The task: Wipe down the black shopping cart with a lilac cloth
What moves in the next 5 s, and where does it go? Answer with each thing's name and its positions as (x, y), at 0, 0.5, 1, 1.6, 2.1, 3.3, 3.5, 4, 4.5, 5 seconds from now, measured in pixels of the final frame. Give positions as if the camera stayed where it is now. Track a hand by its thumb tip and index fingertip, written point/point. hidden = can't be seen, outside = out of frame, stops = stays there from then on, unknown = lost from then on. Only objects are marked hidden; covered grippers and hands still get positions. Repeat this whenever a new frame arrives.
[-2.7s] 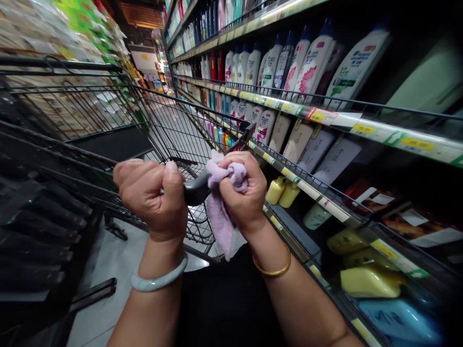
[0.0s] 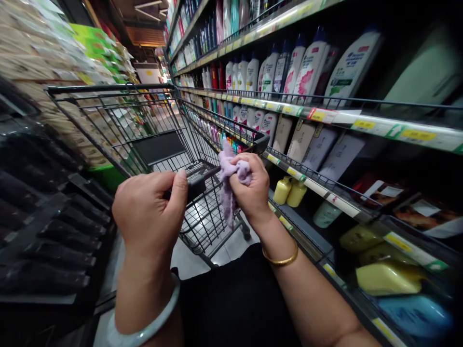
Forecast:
black shopping cart: (177, 154) (177, 153) (178, 152) (178, 150) (190, 143) (192, 141) (192, 141) (192, 144) (188, 147) (184, 147)
lilac cloth: (231, 178) (238, 189) (244, 167) (208, 153) (256, 133) (235, 143) (229, 151) (245, 146) (240, 149) (226, 154)
left hand: (184, 173)/(176, 197) (186, 171)/(179, 197) (185, 170)/(175, 201) (181, 168)/(170, 202) (242, 171)/(241, 178) unknown
right hand: (232, 174)/(229, 168) (235, 176)/(234, 173) (251, 154)/(266, 138) (196, 152)/(209, 154) (271, 109)/(263, 112) (221, 153)/(226, 147) (224, 156)/(222, 136) (235, 147)/(238, 139) (230, 149)/(236, 150) (221, 153)/(226, 149)

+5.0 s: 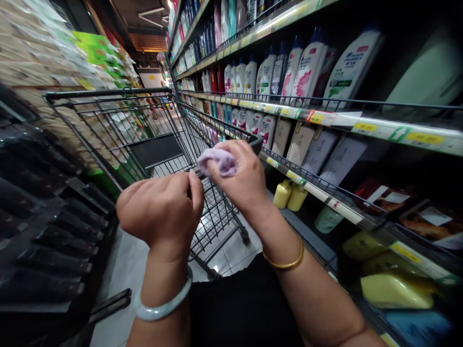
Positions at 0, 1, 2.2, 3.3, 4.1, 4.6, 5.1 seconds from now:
lilac cloth: (217, 161) (197, 170) (208, 169) (193, 184) (233, 159) (226, 166) (221, 170)
left hand: (194, 176)/(189, 196) (173, 174)/(171, 191) (171, 169)/(171, 185) stops
right hand: (211, 160)/(216, 156) (192, 172)/(194, 162) (198, 179)/(200, 167) (195, 189)/(191, 178) (229, 164)/(231, 150) (221, 172)/(221, 157) (217, 175)/(217, 163)

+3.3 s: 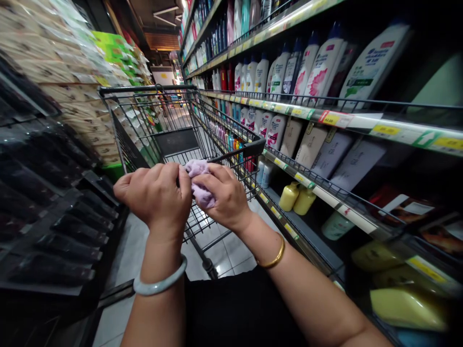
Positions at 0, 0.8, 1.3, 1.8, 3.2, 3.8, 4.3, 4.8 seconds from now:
lilac cloth: (200, 183) (240, 159) (233, 166) (228, 170) (235, 172) (225, 179) (213, 189) (195, 204)
right hand: (201, 188)/(198, 177) (236, 164)/(239, 150) (228, 172)/(229, 156) (224, 175)/(225, 162) (229, 174)/(230, 165) (221, 179)/(223, 169) (208, 196)/(209, 181) (194, 208)/(193, 190)

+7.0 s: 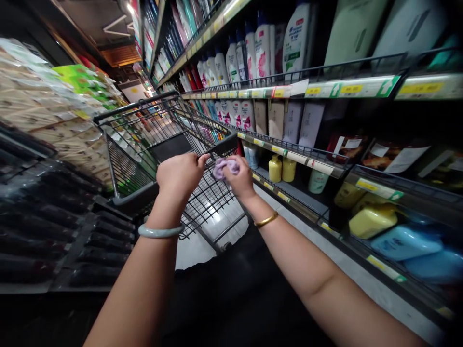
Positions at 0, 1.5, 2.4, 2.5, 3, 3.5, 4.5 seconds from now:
black shopping cart: (170, 149) (176, 147) (177, 148) (178, 147) (185, 146) (176, 151) (173, 153)
lilac cloth: (226, 168) (216, 174) (214, 179) (216, 174) (212, 179) (202, 194) (187, 214)
right hand: (220, 170)/(221, 164) (213, 175)/(215, 165) (212, 178)/(214, 169) (212, 177)/(215, 168) (205, 182)/(207, 172) (196, 194)/(194, 187) (186, 220)/(183, 215)

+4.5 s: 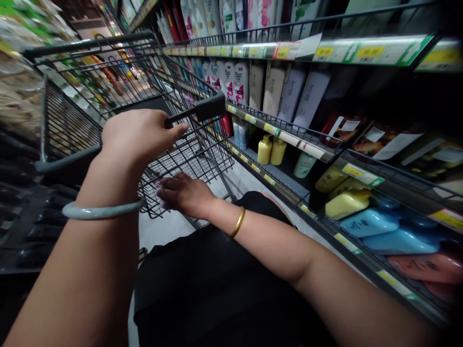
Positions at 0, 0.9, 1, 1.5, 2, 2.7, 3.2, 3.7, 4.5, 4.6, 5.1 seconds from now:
black shopping cart: (137, 108) (138, 112) (135, 111) (124, 116) (123, 119) (121, 117) (109, 119) (95, 122) (106, 127) (107, 129) (92, 130)
lilac cloth: (161, 191) (177, 173) (178, 177) (174, 168) (178, 170) (186, 155) (200, 153) (186, 135) (180, 144) (179, 145) (176, 142)
left hand: (188, 127)/(165, 139) (170, 130)/(145, 143) (168, 131)/(143, 145) (158, 134)/(131, 149) (130, 139)/(112, 160) (127, 135)/(128, 142) (150, 137)/(143, 143) (136, 147)/(131, 154) (104, 157)/(116, 170) (102, 159)/(115, 172) (98, 158)/(113, 178)
right hand: (160, 198)/(156, 192) (177, 174)/(167, 166) (177, 177)/(167, 168) (182, 173)/(168, 165) (183, 174)/(169, 166) (178, 161)/(174, 151) (197, 148)/(198, 146) (182, 134)/(180, 129) (174, 147)/(171, 142) (172, 142)/(171, 138) (172, 138)/(171, 136)

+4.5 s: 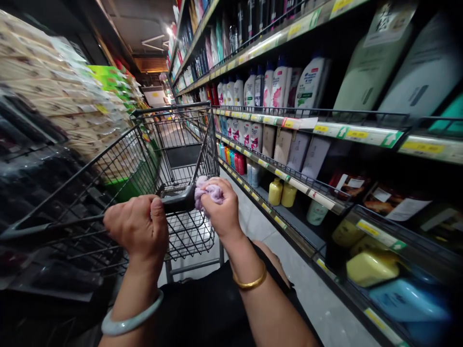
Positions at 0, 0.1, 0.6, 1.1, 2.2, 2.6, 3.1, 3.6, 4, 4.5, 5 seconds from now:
black shopping cart: (163, 178) (163, 180) (156, 182) (133, 196) (132, 197) (130, 197) (131, 196) (136, 194) (135, 193) (142, 191) (150, 183)
lilac cloth: (208, 193) (207, 194) (207, 195) (199, 210) (201, 210) (200, 212) (194, 213) (193, 213) (196, 208) (201, 205) (195, 204)
left hand: (157, 201)/(159, 208) (156, 202)/(157, 210) (155, 203)/(156, 216) (153, 207)/(158, 219) (143, 213)/(149, 229) (137, 217)/(144, 233) (136, 219)/(142, 235) (134, 219)/(143, 234) (133, 218)/(140, 236) (140, 208)/(142, 229) (141, 199)/(142, 215)
right hand: (203, 194)/(202, 191) (203, 192)/(203, 189) (205, 192)/(204, 190) (196, 203)/(194, 201) (196, 207)/(193, 204) (193, 209)/(192, 206) (190, 209)/(190, 205) (188, 208)/(188, 204) (195, 203)/(197, 200) (197, 202)/(198, 197) (192, 202)/(192, 197)

